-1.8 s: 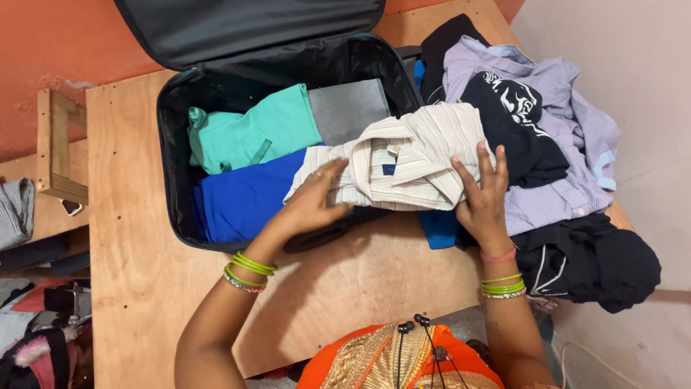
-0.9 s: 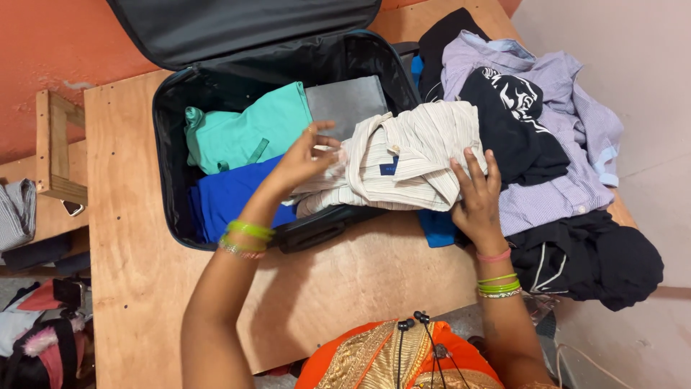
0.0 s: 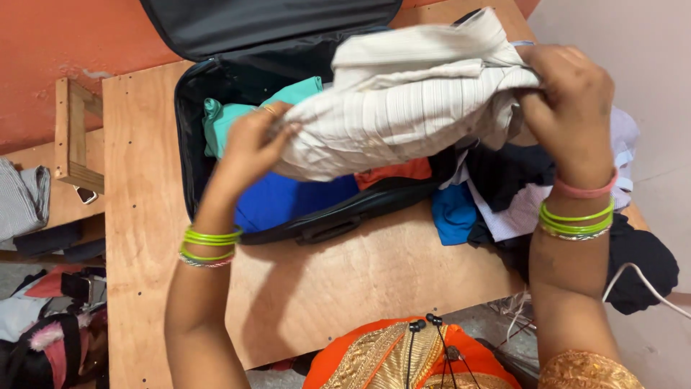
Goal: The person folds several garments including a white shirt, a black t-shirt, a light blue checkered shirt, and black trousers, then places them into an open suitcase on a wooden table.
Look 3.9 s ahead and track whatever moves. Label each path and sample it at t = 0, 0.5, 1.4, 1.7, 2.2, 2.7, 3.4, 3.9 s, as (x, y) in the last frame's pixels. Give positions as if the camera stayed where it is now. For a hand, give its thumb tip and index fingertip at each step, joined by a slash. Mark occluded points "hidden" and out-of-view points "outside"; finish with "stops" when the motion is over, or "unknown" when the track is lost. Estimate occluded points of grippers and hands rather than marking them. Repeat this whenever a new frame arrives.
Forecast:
white striped collared shirt: (399, 108) (341, 105) (381, 74) (379, 91) (384, 102) (386, 118) (389, 112) (386, 117)
left hand: (298, 128)/(294, 114) (234, 112)/(248, 98) (329, 56)/(339, 52) (327, 79)/(337, 77) (386, 86)/(382, 61) (396, 89)/(386, 74) (381, 82)/(380, 76) (383, 87)/(380, 75)
right hand: (527, 86)/(520, 63) (438, 89)/(422, 63) (376, 166)/(369, 152) (380, 176)/(368, 161) (395, 157)/(373, 146) (398, 168)/(371, 158) (383, 161)/(378, 156) (389, 175)/(379, 166)

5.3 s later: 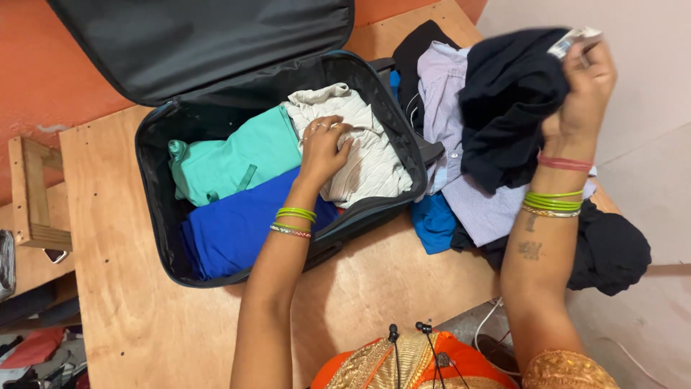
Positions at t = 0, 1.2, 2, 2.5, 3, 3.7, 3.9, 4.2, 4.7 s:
black t-shirt with white print: (513, 106) (457, 122) (517, 180) (494, 317) (378, 143) (383, 161) (378, 162) (381, 163) (378, 173)
left hand: (351, 141)/(351, 130) (281, 84)/(287, 56) (334, 320)/(361, 281) outside (186, 48)/(154, 24) (324, 266)/(304, 274) (322, 259)/(306, 263) (303, 265)/(312, 248) (308, 301)/(303, 272)
right hand: (575, 42)/(570, 40) (570, 78)/(573, 71) (583, 80)/(599, 65) (544, 90)/(569, 59) (507, 26)/outside (491, 178)/(495, 176) (480, 189)/(493, 187) (495, 184)/(503, 186) (503, 219)/(510, 205)

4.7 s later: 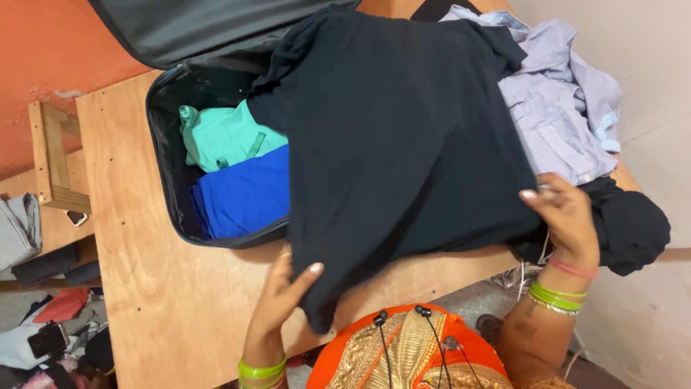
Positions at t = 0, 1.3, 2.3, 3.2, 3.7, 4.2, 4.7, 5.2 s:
black t-shirt with white print: (394, 146) (373, 139) (393, 151) (373, 155) (359, 162) (364, 155) (365, 161) (364, 154)
left hand: (318, 268)/(314, 240) (513, 77)/(513, 68) outside (319, 46)/(314, 38) (263, 96)/(244, 88) (235, 88)/(240, 92) (271, 61)/(242, 48) (304, 207)/(291, 189)
right hand: (523, 197)/(532, 183) (459, 250)/(465, 225) (464, 233)/(467, 224) (418, 271)/(417, 244) (361, 91)/(369, 63) (279, 103)/(280, 91) (277, 47)/(278, 49) outside

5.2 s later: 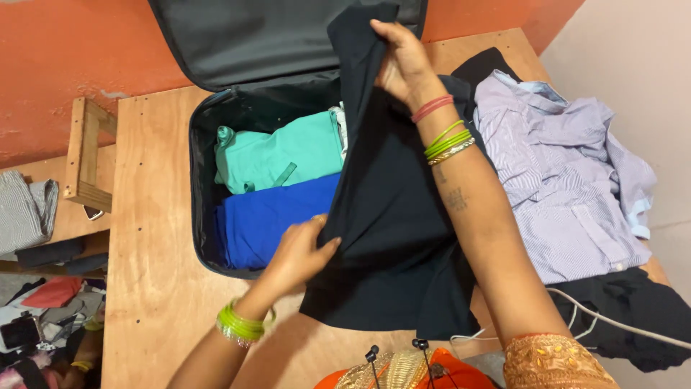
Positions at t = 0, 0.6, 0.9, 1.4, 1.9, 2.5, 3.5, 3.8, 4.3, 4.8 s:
black t-shirt with white print: (399, 194) (413, 191) (418, 199) (424, 197) (425, 200) (422, 204) (422, 204) (420, 222) (439, 246) (443, 243)
left hand: (338, 240)/(328, 219) (396, 304)/(394, 278) (398, 313)/(403, 280) (396, 299)/(394, 278) (375, 283)/(364, 267) (381, 267)/(383, 256) (377, 334)/(383, 309) (369, 361)/(380, 343) (350, 341)/(354, 309) (363, 376)/(382, 362)
right hand: (378, 23)/(364, 25) (422, 62)/(424, 40) (470, 67)/(479, 44) (490, 213)/(486, 201) (492, 250)/(496, 238) (462, 241)/(463, 236) (460, 310)/(453, 292) (452, 336)/(448, 295) (555, 343)/(563, 292) (547, 349)/(571, 341)

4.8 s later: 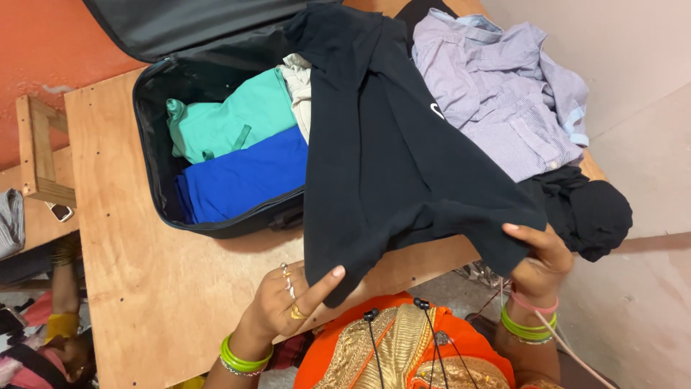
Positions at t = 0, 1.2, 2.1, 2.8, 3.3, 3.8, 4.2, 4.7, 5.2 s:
black t-shirt with white print: (383, 157) (374, 132) (368, 121) (374, 134) (376, 125) (377, 146) (373, 115) (375, 116) (377, 125)
left hand: (326, 288)/(336, 265) (323, 190)/(330, 179) (316, 168)/(304, 164) (281, 199)/(283, 197) (295, 203)/(305, 185) (307, 198)/(305, 204) (305, 146)/(312, 146) (302, 155)/(299, 142) (308, 192)/(312, 179)
right hand: (490, 238)/(509, 226) (452, 174)/(444, 164) (429, 165)/(424, 159) (490, 185)/(489, 171) (470, 168)/(482, 162) (460, 180)/(471, 169) (450, 124)/(442, 121) (456, 122)/(451, 113) (461, 145)/(466, 123)

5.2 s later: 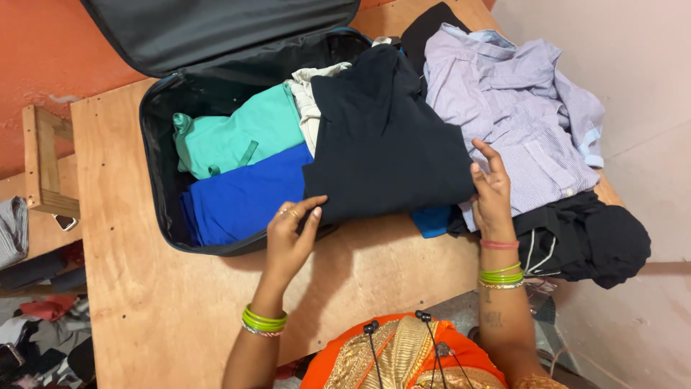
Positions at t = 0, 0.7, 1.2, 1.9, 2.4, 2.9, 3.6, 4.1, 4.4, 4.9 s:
black t-shirt with white print: (387, 143) (379, 177) (380, 176) (402, 204) (403, 175) (389, 170) (391, 160) (396, 230) (413, 86) (406, 152)
left hand: (317, 209)/(321, 196) (314, 244)/(325, 235) (336, 262)/(336, 234) (311, 276)/(326, 267) (319, 171)/(318, 163) (336, 169)/(324, 162) (319, 167)/(321, 143) (303, 191)/(318, 170) (300, 138)/(321, 133) (335, 214)/(359, 202)
right hand: (470, 165)/(475, 142) (444, 239)/(438, 206) (444, 229)/(438, 194) (518, 250)/(518, 227) (485, 135)/(481, 121) (432, 115)/(423, 110) (461, 140)/(453, 108) (489, 200)/(471, 160) (526, 147)/(536, 109) (460, 195)/(467, 156)

